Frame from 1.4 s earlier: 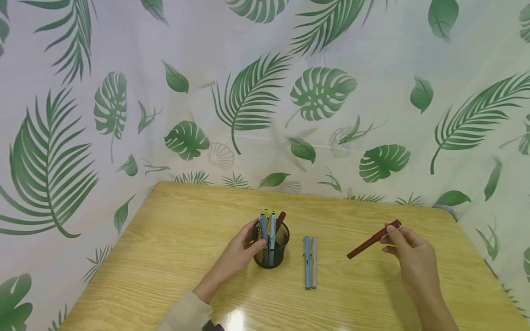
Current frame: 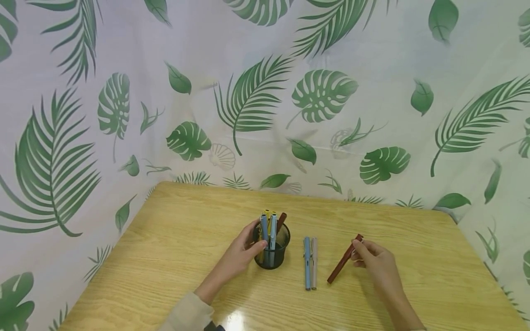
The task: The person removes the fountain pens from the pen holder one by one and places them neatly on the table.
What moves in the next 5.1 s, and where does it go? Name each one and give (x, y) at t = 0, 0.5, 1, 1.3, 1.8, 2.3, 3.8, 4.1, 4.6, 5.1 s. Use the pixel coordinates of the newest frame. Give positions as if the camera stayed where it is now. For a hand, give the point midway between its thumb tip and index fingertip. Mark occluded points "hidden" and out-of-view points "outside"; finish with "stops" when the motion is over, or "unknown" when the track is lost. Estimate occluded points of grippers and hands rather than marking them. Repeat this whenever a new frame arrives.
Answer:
dark red fountain pen: (345, 258) (340, 262) (331, 263) (327, 262) (325, 263) (324, 263) (320, 265) stops
right hand: (353, 238) (346, 240) (339, 238) (335, 236) (330, 236) (328, 236) (324, 229) (317, 226) (307, 222) (296, 219)

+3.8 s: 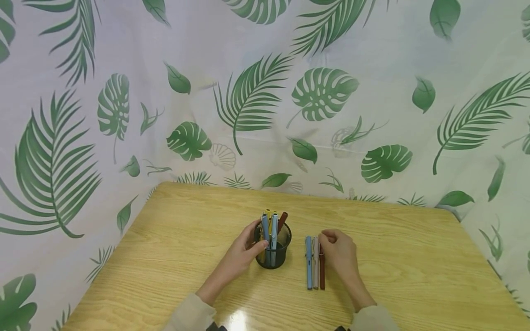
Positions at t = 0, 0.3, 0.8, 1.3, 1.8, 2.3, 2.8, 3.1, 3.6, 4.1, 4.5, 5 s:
dark red fountain pen: (278, 229) (278, 229) (278, 229) (278, 229) (279, 229) (277, 229) (281, 230) (283, 229) (293, 225) (310, 221) (324, 221) (355, 227)
right hand: (325, 229) (318, 225) (308, 222) (297, 218) (286, 215) (284, 215) (289, 217) (294, 215) (305, 209) (326, 206) (340, 206) (369, 211)

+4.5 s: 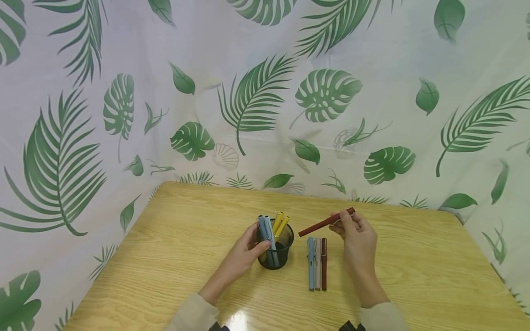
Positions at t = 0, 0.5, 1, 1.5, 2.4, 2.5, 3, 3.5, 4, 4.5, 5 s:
dark red fountain pen: (326, 222) (358, 228) (377, 237) (380, 242) (369, 249) (367, 251) (359, 255) (348, 259) (340, 261) (337, 263) (335, 264)
right hand: (343, 207) (371, 212) (388, 220) (391, 225) (378, 230) (375, 230) (366, 232) (355, 232) (346, 234) (342, 234) (338, 235)

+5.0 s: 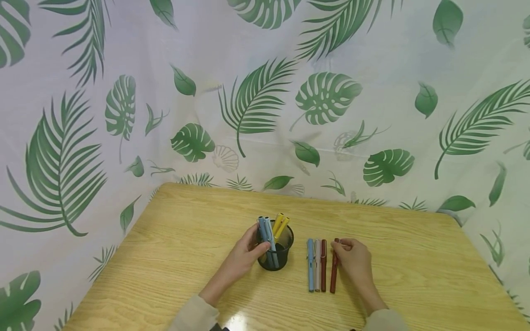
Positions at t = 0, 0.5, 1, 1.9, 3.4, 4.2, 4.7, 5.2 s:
yellow fountain pen: (279, 233) (279, 233) (279, 233) (279, 233) (278, 233) (288, 232) (301, 230) (325, 230)
right hand: (338, 236) (337, 237) (338, 238) (321, 225) (287, 217) (303, 218) (320, 217) (342, 218)

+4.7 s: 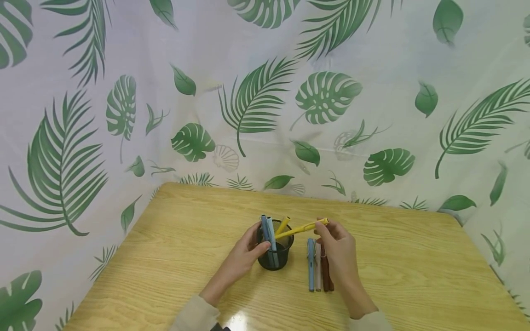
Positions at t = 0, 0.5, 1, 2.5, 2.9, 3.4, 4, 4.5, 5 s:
yellow fountain pen: (301, 229) (325, 229) (370, 241) (363, 258) (354, 260) (347, 263) (341, 266) stops
right hand: (320, 216) (342, 218) (381, 220) (369, 231) (360, 233) (352, 235) (345, 238) stops

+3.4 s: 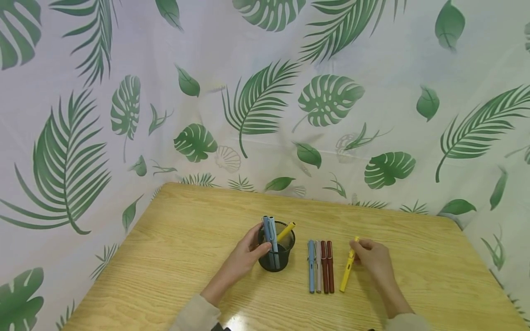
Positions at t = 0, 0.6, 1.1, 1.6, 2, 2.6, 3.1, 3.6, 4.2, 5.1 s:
right hand: (352, 237) (346, 240) (343, 240) (342, 240) (342, 240) (338, 233) (325, 226) (304, 222) (290, 221) (293, 221)

